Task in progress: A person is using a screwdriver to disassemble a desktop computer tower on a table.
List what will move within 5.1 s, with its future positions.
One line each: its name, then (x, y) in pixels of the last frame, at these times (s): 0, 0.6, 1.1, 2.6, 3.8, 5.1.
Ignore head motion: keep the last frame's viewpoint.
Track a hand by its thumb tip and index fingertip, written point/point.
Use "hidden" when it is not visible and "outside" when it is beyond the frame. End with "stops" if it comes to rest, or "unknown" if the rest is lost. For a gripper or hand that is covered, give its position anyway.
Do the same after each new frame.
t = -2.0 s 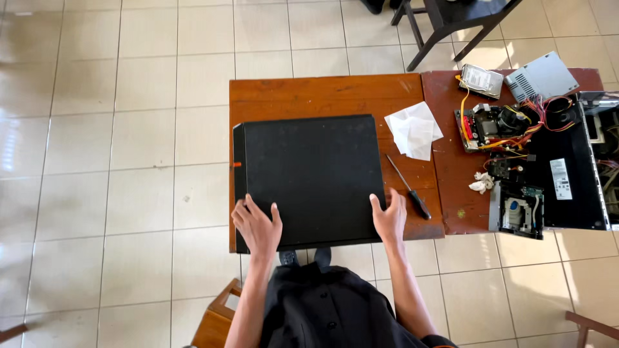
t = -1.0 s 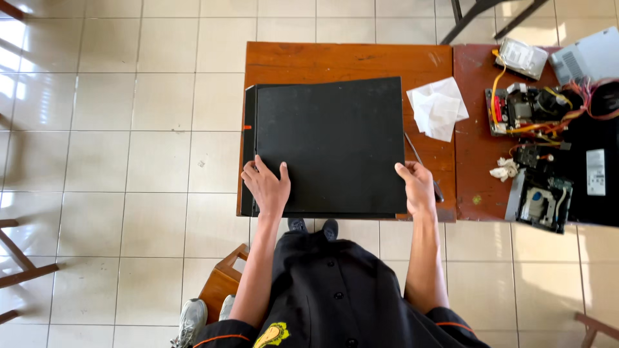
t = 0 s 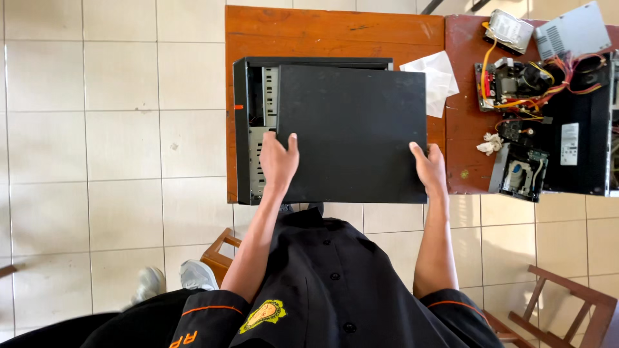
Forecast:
black computer side panel: (352, 134) (445, 186) (495, 162) (451, 181) (573, 190) (447, 153)
black-handled screwdriver: (425, 141) (425, 141) (425, 141) (458, 195) (450, 203) (416, 206)
left hand: (292, 136)/(277, 136) (373, 177)/(366, 151) (421, 193)/(420, 186) (457, 241)/(456, 237) (441, 243)/(448, 242) (422, 251)/(433, 246)
right hand: (411, 144)/(418, 147) (478, 244)/(482, 240) (495, 215)/(499, 218) (443, 241)/(452, 240) (544, 255)/(575, 257) (450, 208)/(458, 198)

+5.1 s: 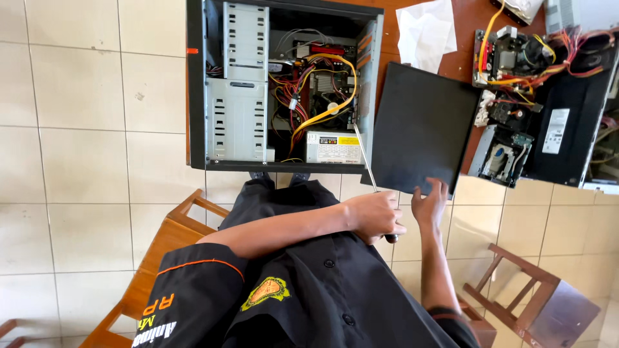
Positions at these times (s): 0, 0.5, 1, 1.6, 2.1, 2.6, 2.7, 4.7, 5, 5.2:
black computer side panel: (423, 130) (376, 134) stops
black-handled screwdriver: (375, 189) (371, 162) (406, 160) (385, 137) (387, 153) (350, 57) (334, 45) hidden hidden (228, 11)
left hand: (380, 233)/(392, 229) (424, 195)/(430, 170) (278, 125)/(279, 117) (269, 100)/(243, 66) (251, 72)/(227, 45) (304, 110)/(287, 74) (272, 91)/(267, 66) (228, 59)/(234, 45) stops
right hand: (418, 189)/(427, 180) (389, 164)/(395, 158) (421, 139)/(424, 144) (366, 122)/(370, 124) (379, 129)/(380, 132) (374, 64)/(398, 41) (351, 43)/(370, 21) unknown

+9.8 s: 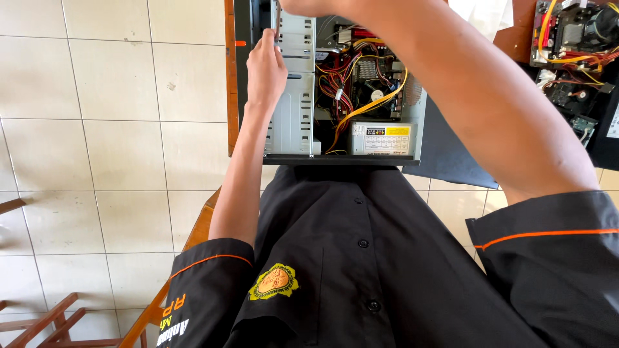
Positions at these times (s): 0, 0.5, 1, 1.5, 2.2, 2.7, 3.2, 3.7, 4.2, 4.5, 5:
black-handled screwdriver: hidden hidden outside outside outside outside outside (404, 0) (350, 69) (319, 76) (301, 78)
left hand: (273, 47)/(277, 40) (274, 44)/(276, 43) (275, 41)/(276, 40) (271, 47)/(275, 38) (269, 48)/(273, 37) (270, 47)/(275, 38) (271, 42)/(269, 47) (274, 41)/(275, 46) (266, 46)/(273, 46) (261, 55)/(266, 39) (263, 57)/(264, 40)

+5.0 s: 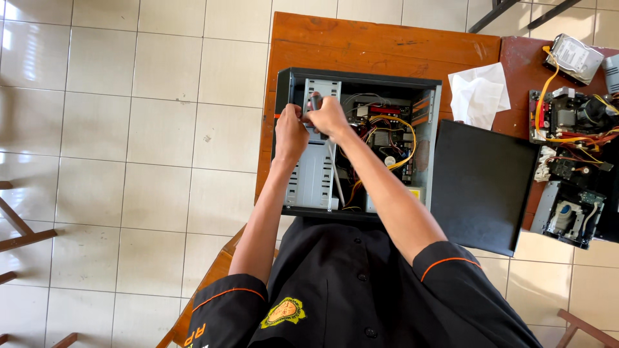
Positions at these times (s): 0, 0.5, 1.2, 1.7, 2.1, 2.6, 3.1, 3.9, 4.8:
black-handled screwdriver: (327, 143) (326, 118) (361, 83) (334, 85) (335, 85) (327, 82) (314, 73) (309, 76) (310, 87)
left hand: (297, 125)/(299, 113) (300, 131)/(302, 113) (303, 125)/(303, 106) (305, 120)/(302, 104) (305, 119)/(302, 102) (302, 118)/(298, 89) (323, 84)/(310, 89) (325, 95)/(321, 100) (315, 110)/(309, 95)
right hand: (305, 117)/(308, 114) (318, 112)/(315, 111) (359, 52)/(384, 69) (338, 61)/(347, 72) (336, 61)/(346, 74) (319, 63)/(332, 72) (303, 80)/(305, 61) (324, 75)/(298, 63) (328, 80)/(311, 77)

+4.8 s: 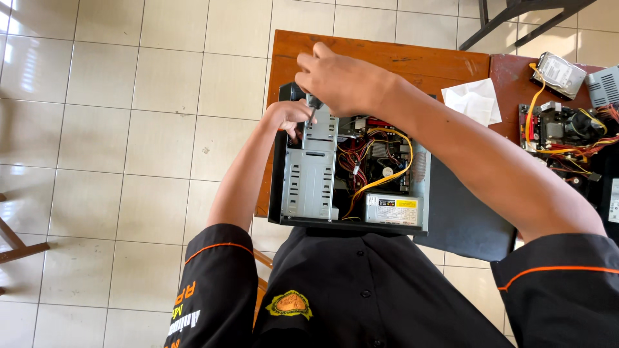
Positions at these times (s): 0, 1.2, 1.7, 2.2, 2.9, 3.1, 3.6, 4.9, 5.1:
black-handled screwdriver: (313, 101) (316, 100) (323, 104) (317, 113) (312, 116) (313, 109) (315, 113) (329, 98) (367, 84)
left hand: (316, 123)/(310, 108) (318, 121)/(309, 108) (319, 119)/(312, 112) (312, 119)/(319, 116) (306, 125)/(304, 133) (315, 127)/(302, 133) (313, 125)/(305, 129) (297, 125)/(307, 130) (304, 128)/(307, 131)
right hand: (331, 94)/(314, 91) (328, 88)/(301, 73) (343, 88)/(329, 84) (334, 87)/(323, 87) (298, 114)/(295, 87) (328, 81)/(309, 75) (319, 93)/(309, 82) (344, 90)/(313, 78) (382, 77)/(367, 52)

